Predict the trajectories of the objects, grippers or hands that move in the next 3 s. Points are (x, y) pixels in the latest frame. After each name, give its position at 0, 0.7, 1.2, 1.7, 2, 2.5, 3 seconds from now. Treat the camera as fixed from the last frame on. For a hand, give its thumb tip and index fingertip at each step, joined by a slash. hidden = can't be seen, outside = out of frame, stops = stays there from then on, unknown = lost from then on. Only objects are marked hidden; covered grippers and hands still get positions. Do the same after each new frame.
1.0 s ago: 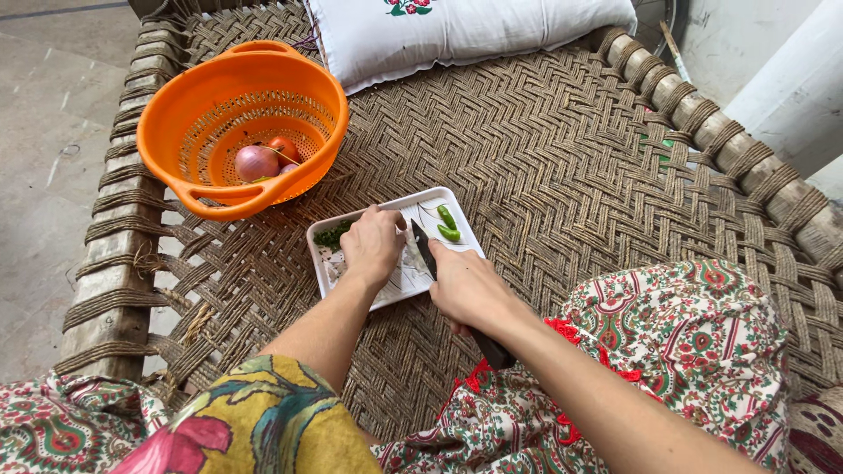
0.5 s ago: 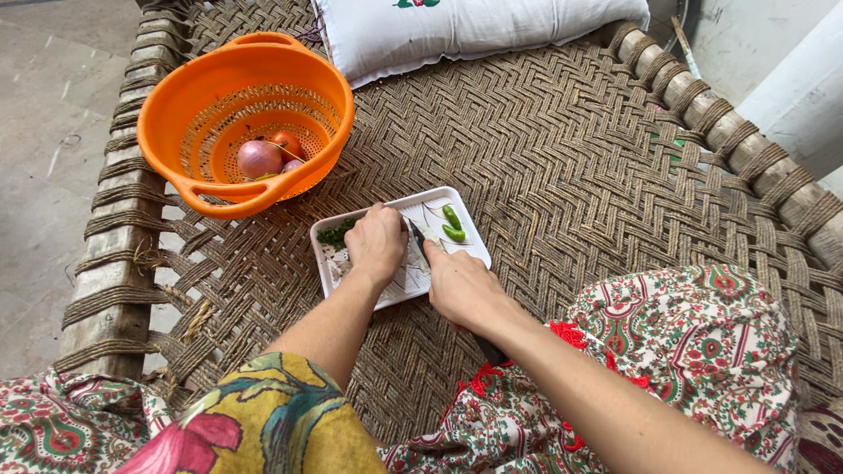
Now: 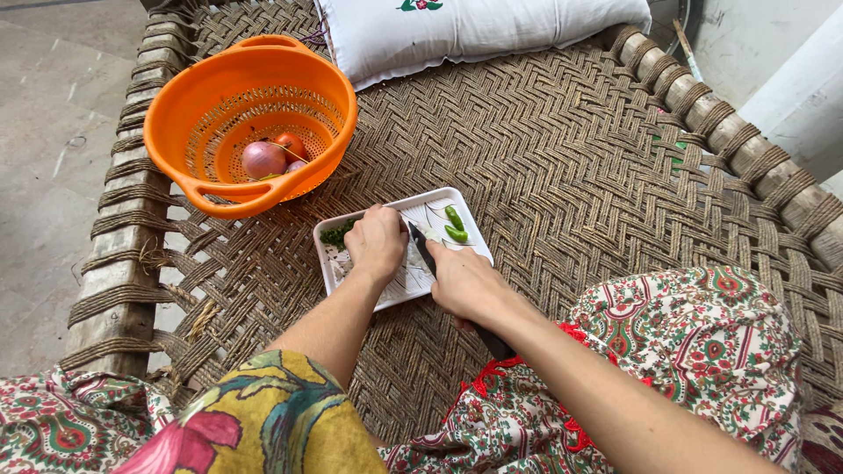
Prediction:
left hand: (401, 234)/(396, 232) (398, 232)/(390, 227) (391, 229)/(390, 229) (408, 243)/(417, 232) (411, 249)/(410, 236) (394, 230)/(395, 234) (395, 229)/(393, 231)

